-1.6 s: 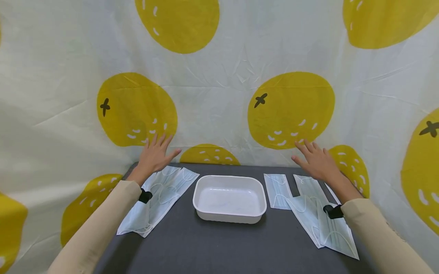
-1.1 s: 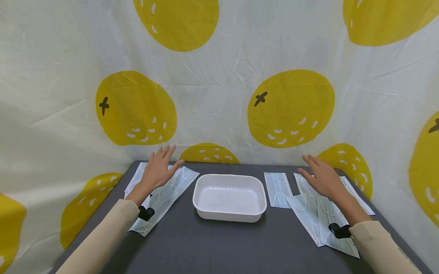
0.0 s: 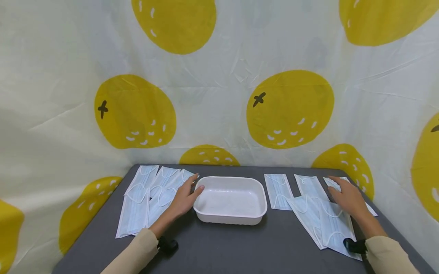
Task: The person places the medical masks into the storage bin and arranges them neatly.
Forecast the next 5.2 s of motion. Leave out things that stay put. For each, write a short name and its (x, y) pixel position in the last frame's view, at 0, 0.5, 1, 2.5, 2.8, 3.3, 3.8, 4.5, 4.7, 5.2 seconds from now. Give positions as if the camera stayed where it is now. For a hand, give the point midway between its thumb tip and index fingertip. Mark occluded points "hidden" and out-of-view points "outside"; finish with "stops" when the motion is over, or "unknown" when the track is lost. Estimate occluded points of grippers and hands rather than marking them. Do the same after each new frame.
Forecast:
light blue medical mask: (351, 195) (351, 195) (347, 196) (346, 181) (342, 175) (329, 166) (310, 163) (286, 166) (280, 165) (266, 164)
right hand: (336, 183) (361, 189) (365, 197) (362, 178) (359, 171) (345, 162) (326, 160) (301, 162) (294, 162) (280, 160)

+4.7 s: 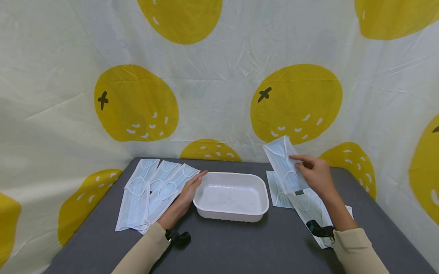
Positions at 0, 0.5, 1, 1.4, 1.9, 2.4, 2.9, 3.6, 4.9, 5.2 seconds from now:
light blue medical mask: (286, 165) (272, 163) (259, 167) (249, 170) (243, 177) (239, 184) (234, 193) (230, 195) stops
right hand: (299, 160) (284, 159) (270, 161) (259, 164) (251, 170) (243, 177) (238, 184) (232, 187) (232, 189) (231, 190)

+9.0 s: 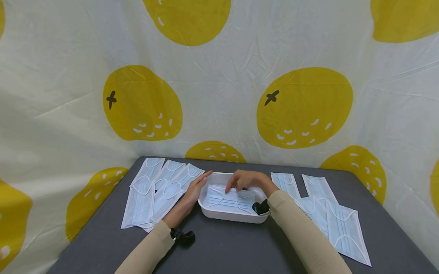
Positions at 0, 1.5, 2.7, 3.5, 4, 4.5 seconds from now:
right hand: (237, 192) (237, 191) (240, 183) (235, 184) (241, 178) (263, 175)

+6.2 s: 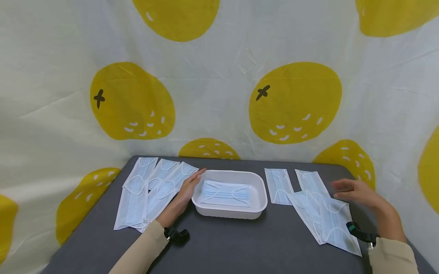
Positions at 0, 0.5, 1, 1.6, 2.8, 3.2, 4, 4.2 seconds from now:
light blue medical mask: (338, 224) (338, 224) (336, 229) (333, 215) (328, 207) (325, 202) (327, 195) (327, 193)
right hand: (339, 192) (347, 197) (346, 204) (347, 191) (336, 194) (334, 192) (332, 186) (332, 183)

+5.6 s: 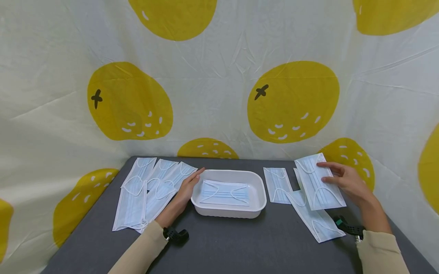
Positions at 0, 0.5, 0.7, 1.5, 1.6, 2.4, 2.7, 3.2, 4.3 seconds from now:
light blue medical mask: (320, 182) (316, 180) (313, 180) (303, 179) (302, 179) (288, 178) (282, 176) (265, 172) (243, 177)
right hand: (325, 172) (321, 169) (318, 169) (305, 169) (303, 168) (291, 166) (284, 165) (267, 161) (241, 168)

